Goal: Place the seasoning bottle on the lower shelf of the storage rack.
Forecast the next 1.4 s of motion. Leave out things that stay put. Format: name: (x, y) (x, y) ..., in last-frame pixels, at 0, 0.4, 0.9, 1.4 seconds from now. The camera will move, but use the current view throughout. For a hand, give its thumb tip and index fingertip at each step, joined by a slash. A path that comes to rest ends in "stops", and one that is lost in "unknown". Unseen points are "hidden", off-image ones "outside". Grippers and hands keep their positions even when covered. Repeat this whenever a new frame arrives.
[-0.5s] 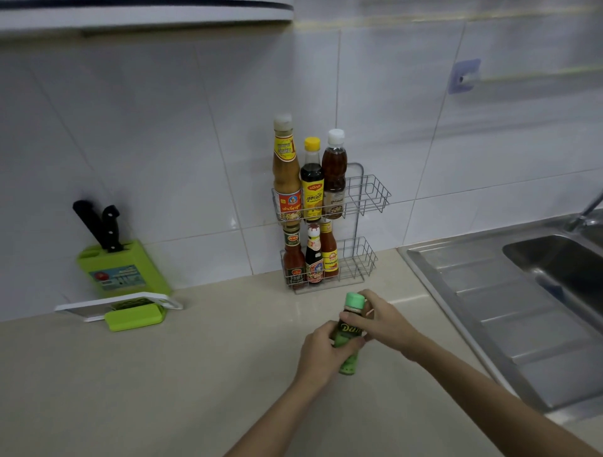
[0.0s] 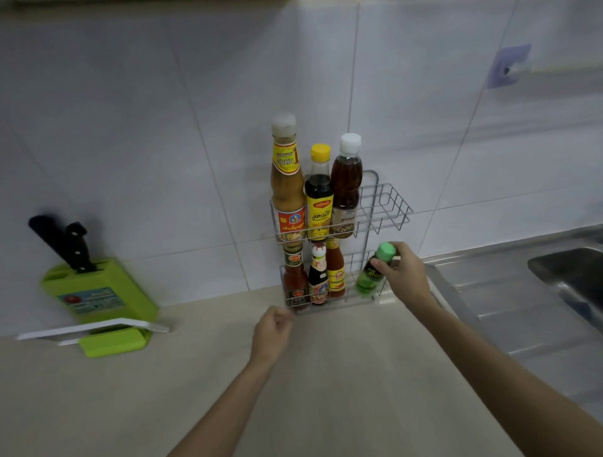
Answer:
small green-capped seasoning bottle: (375, 269) (355, 262) (352, 273) (351, 275)
left hand: (292, 319)/(289, 316) (288, 311)/(278, 301) (296, 308)/(284, 294) (297, 311)/(291, 294)
right hand: (371, 260)/(380, 249) (352, 259)/(358, 244) (337, 260)/(342, 249) (326, 248)/(332, 248)

